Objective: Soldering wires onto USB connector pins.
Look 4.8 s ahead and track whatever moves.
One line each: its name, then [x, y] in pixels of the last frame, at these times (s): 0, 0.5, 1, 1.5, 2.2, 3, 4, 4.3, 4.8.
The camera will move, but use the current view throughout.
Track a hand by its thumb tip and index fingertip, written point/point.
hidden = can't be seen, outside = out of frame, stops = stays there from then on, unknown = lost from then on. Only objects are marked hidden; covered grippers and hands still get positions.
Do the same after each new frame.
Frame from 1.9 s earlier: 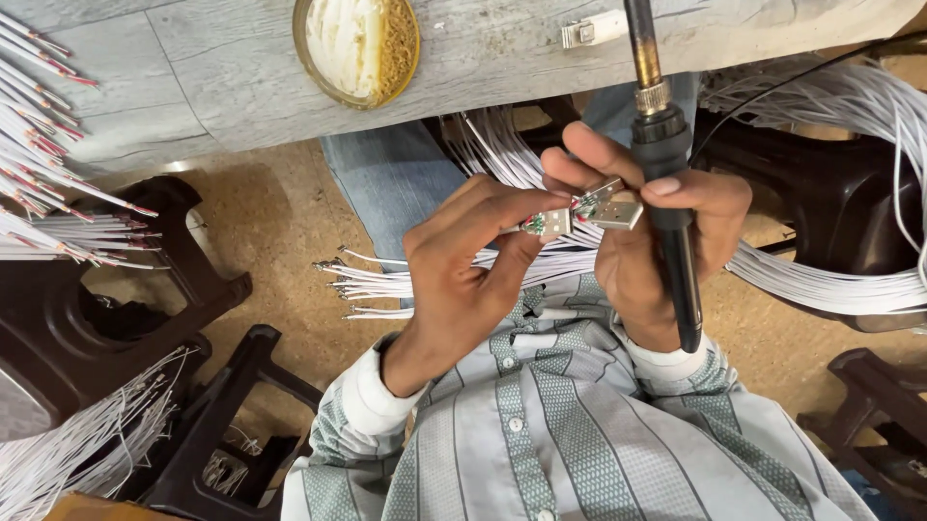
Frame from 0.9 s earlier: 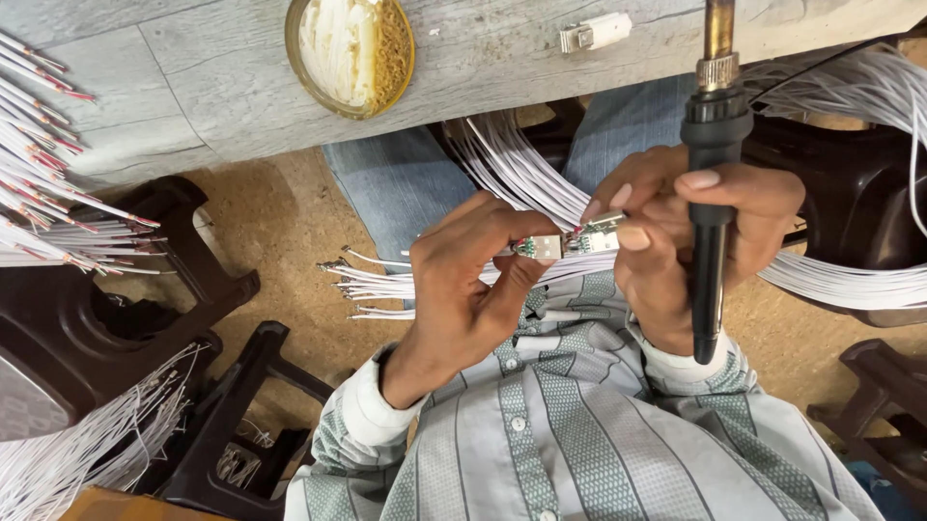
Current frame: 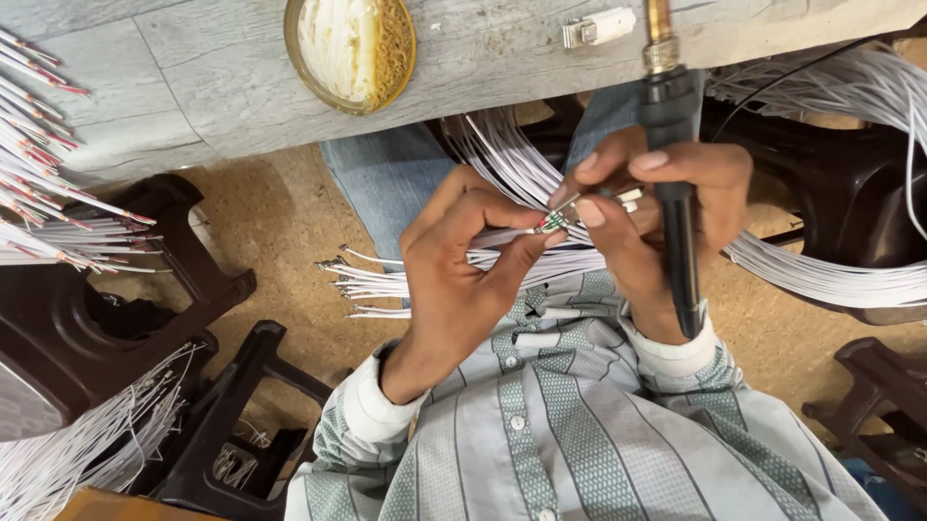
black soldering iron: [668, 113] [675, 113] [826, 101] [676, 133] [685, 116] [731, 96] [703, 49] [764, 35] [706, 47]
white cable with USB connector: hidden hidden hidden [553, 214] [555, 212] [371, 1] [570, 137] [549, 94] [569, 77]
small bunch of white USB cables: [547, 223] [547, 214] [520, 133] hidden hidden hidden hidden hidden hidden
left hand: [556, 230]/[536, 217] [560, 229]/[536, 207] [523, 142]/[527, 127] [554, 219]/[541, 199] [535, 213]/[521, 198] [351, 19]/outside [578, 147]/[573, 91] [559, 105]/[557, 62] [571, 91]/[573, 48]
right hand: [585, 195]/[655, 157] [590, 187]/[653, 159] [711, 109]/[763, 123] [595, 201]/[659, 169] [616, 194]/[679, 160] [663, 171]/[718, 150] [629, 128]/[687, 104] [669, 88]/[728, 73] [636, 96]/[672, 73]

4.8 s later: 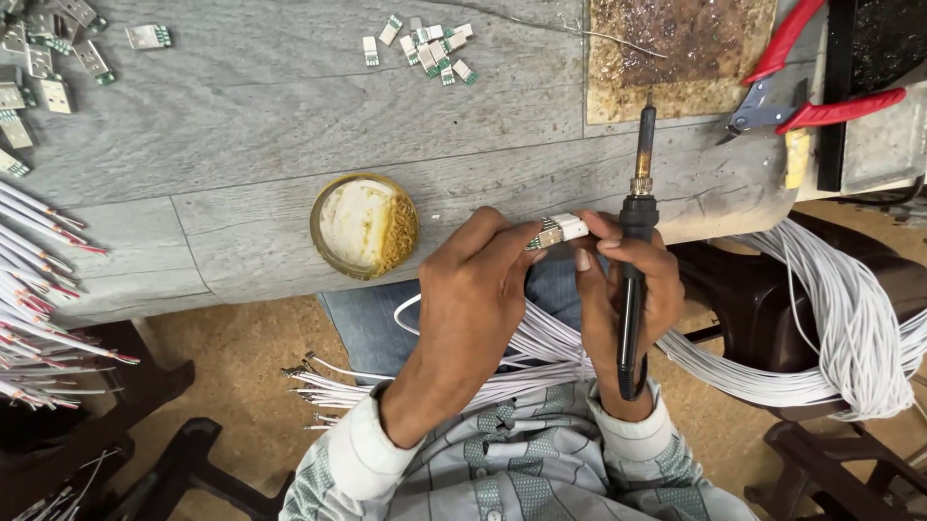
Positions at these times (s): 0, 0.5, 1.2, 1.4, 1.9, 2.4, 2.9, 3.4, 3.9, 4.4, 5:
black soldering iron: [637, 224] [722, 167] [723, 190] [662, 288] [617, 315] [605, 321] [603, 317] [614, 323] [606, 325] [606, 326] [585, 332]
white cable with USB connector: [533, 242] [515, 249] [518, 245] [516, 251] [521, 240] stops
left hand: [534, 251]/[536, 222] [526, 255]/[519, 219] [506, 260]/[518, 238] [514, 257]/[509, 236] [516, 254]/[513, 235] [516, 253]/[512, 230] [513, 254]/[514, 229] [514, 253]/[511, 228] [512, 252]/[511, 233] [506, 256]/[513, 234] [504, 257]/[514, 236]
right hand: [586, 251]/[613, 241] [727, 170]/[740, 149] [732, 193]/[737, 180] [689, 290]/[692, 266] [623, 322]/[636, 292] [604, 335]/[625, 299] [602, 333]/[624, 300] [616, 339]/[639, 303] [608, 347]/[628, 305] [608, 344]/[630, 308] [588, 347]/[611, 319]

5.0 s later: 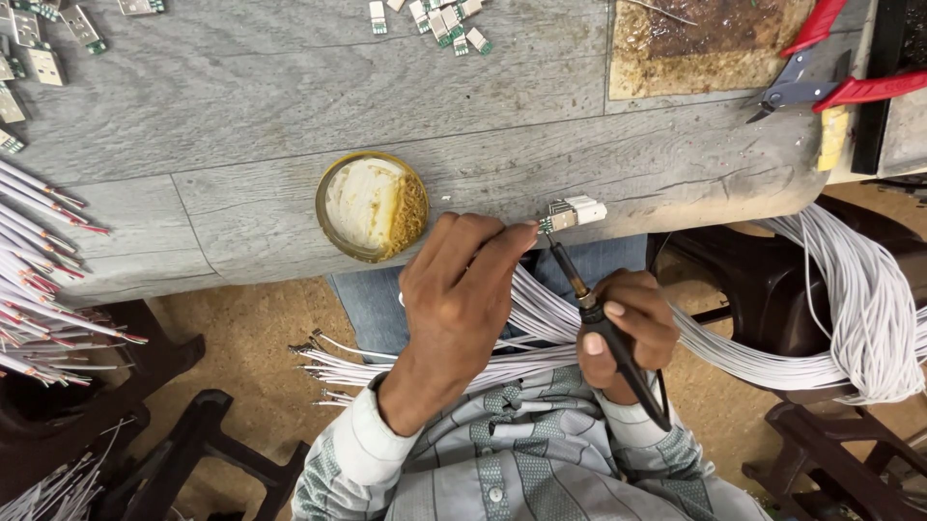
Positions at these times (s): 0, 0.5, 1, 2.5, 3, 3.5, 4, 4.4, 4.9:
black soldering iron: [600, 323] [608, 328] [660, 314] hidden hidden hidden hidden hidden hidden
tied bundle of white cables: [558, 342] [558, 342] [558, 342] [558, 342] [579, 340] [535, 348] [571, 394] stops
small bunch of white USB cables: hidden hidden hidden hidden hidden [275, 419] [609, 385] [564, 450] [550, 406]
left hand: [516, 245]/[527, 224] [513, 247]/[524, 230] [520, 265]/[526, 241] [407, 376]/[414, 364] [419, 374]/[425, 358] [268, 420]/[252, 411] [600, 410]/[593, 406] [589, 414]/[510, 424] [544, 427]/[424, 357]
right hand: [603, 339]/[627, 310] [609, 346]/[635, 314] [665, 330]/[687, 298] outside [642, 350]/[651, 299] [633, 388]/[638, 332] outside/[788, 411] [646, 453]/[592, 362] [586, 385]/[580, 356]

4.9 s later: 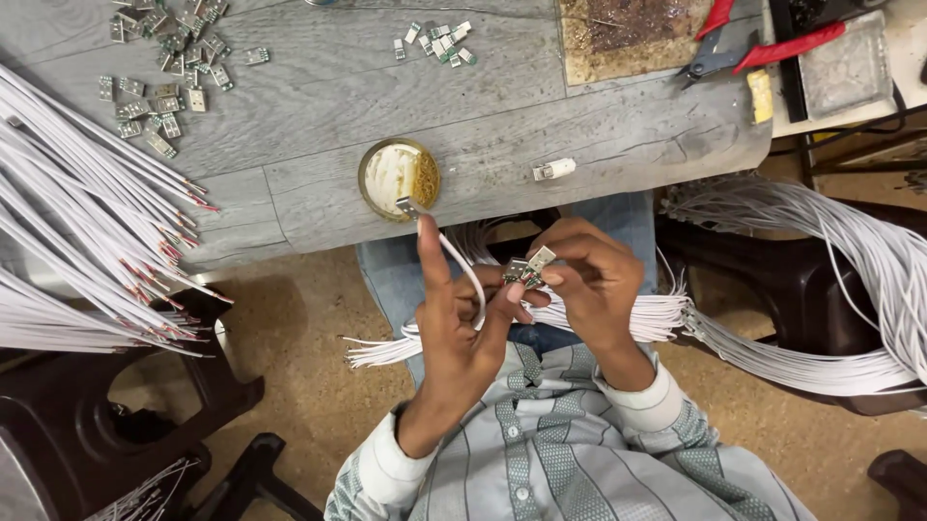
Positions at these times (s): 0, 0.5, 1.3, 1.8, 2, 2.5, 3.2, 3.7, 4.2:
white cable with USB connector: hidden hidden hidden hidden [497, 255] [547, 243] [534, 251] [519, 271] [516, 272]
small bunch of white USB cables: [519, 278] [517, 270] [513, 273] [542, 224] hidden hidden hidden hidden hidden
left hand: [513, 286]/[422, 217] [518, 282]/[479, 225] [509, 281]/[507, 277] [427, 290]/[429, 279] [478, 272]/[484, 243] [528, 286]/[520, 253] [522, 288]/[518, 262] [523, 281]/[519, 264] [529, 277]/[521, 260]
right hand: [547, 267]/[546, 258] [549, 258]/[550, 238] [547, 261]/[539, 260] [637, 211]/[633, 208] [656, 213]/[689, 192] [542, 247]/[547, 232] [543, 253]/[549, 243] [543, 255]/[547, 243] [551, 248]/[541, 235]

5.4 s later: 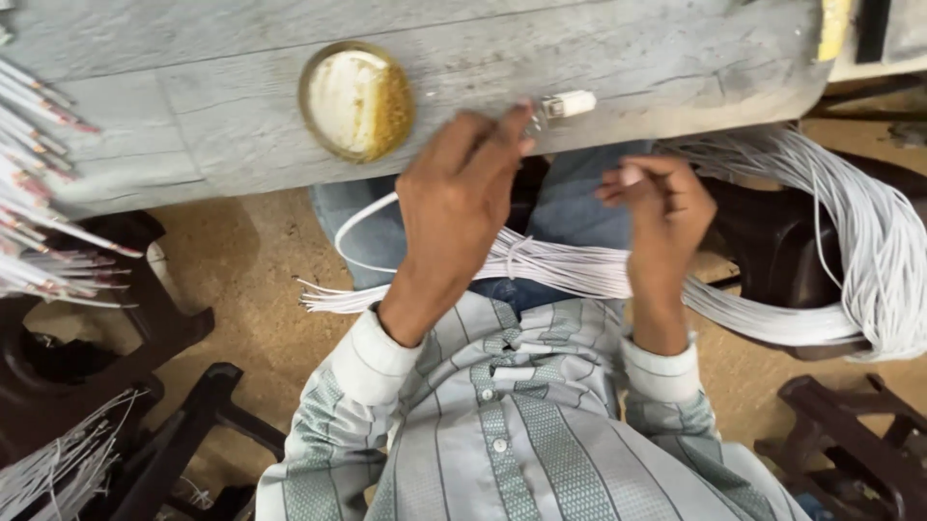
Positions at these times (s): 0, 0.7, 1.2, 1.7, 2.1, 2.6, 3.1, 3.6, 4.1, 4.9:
black soldering iron: hidden hidden hidden [708, 48] [719, 59] [615, 224] [574, 225] [600, 228] [593, 226] [615, 235]
left hand: [529, 146]/[532, 105] [531, 133]/[524, 95] [519, 139]/[511, 117] [517, 143]/[511, 122] [510, 145]/[502, 129] [511, 147]/[503, 126] stops
right hand: [633, 166]/[631, 157] [634, 79]/[618, 75] [665, 39]/[669, 28] [715, 42]/[730, 38] [722, 61]/[737, 51] [609, 231]/[641, 203] [568, 230]/[583, 209] [591, 241]/[616, 218] [586, 234]/[607, 212] [604, 248]/[637, 224]

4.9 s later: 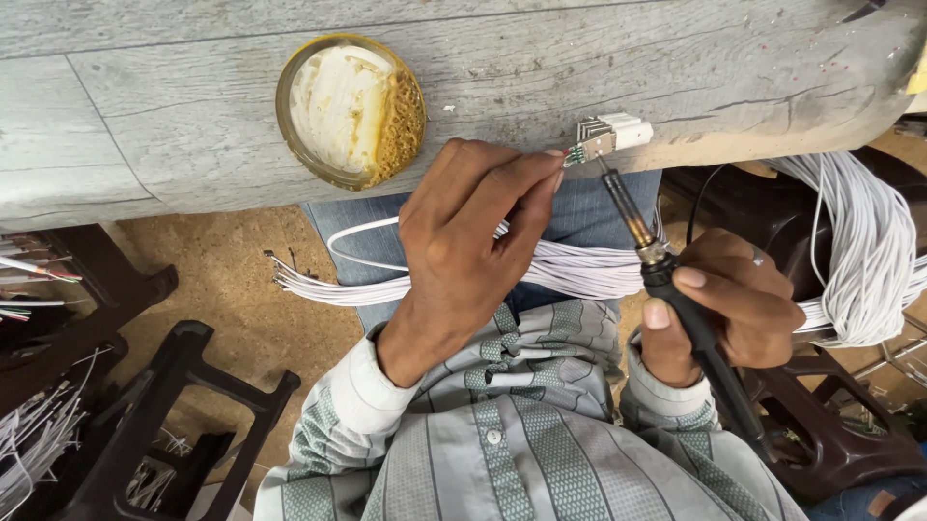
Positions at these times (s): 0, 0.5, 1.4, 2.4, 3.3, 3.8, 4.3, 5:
black soldering iron: [665, 284] [798, 273] [802, 246] [701, 227] [671, 259] [674, 266] [731, 263] [712, 232]
few white cables with USB connectors: hidden hidden [182, 351] [572, 278] [533, 322] [542, 315] [591, 298] [313, 100]
left hand: [557, 173]/[552, 147] [501, 265]/[519, 241] [299, 303]/[286, 306] [557, 282]/[585, 271] [534, 337]/[529, 313] [500, 348]/[505, 323] [427, 348]/[379, 324] [345, 111]/[341, 101]
right hand: [649, 298]/[695, 274] [781, 281]/[837, 256] [789, 269]/[833, 229] [629, 264]/[702, 245] [591, 296]/[661, 280] [598, 296]/[669, 285] [649, 288]/[729, 289] [639, 271]/[693, 257]

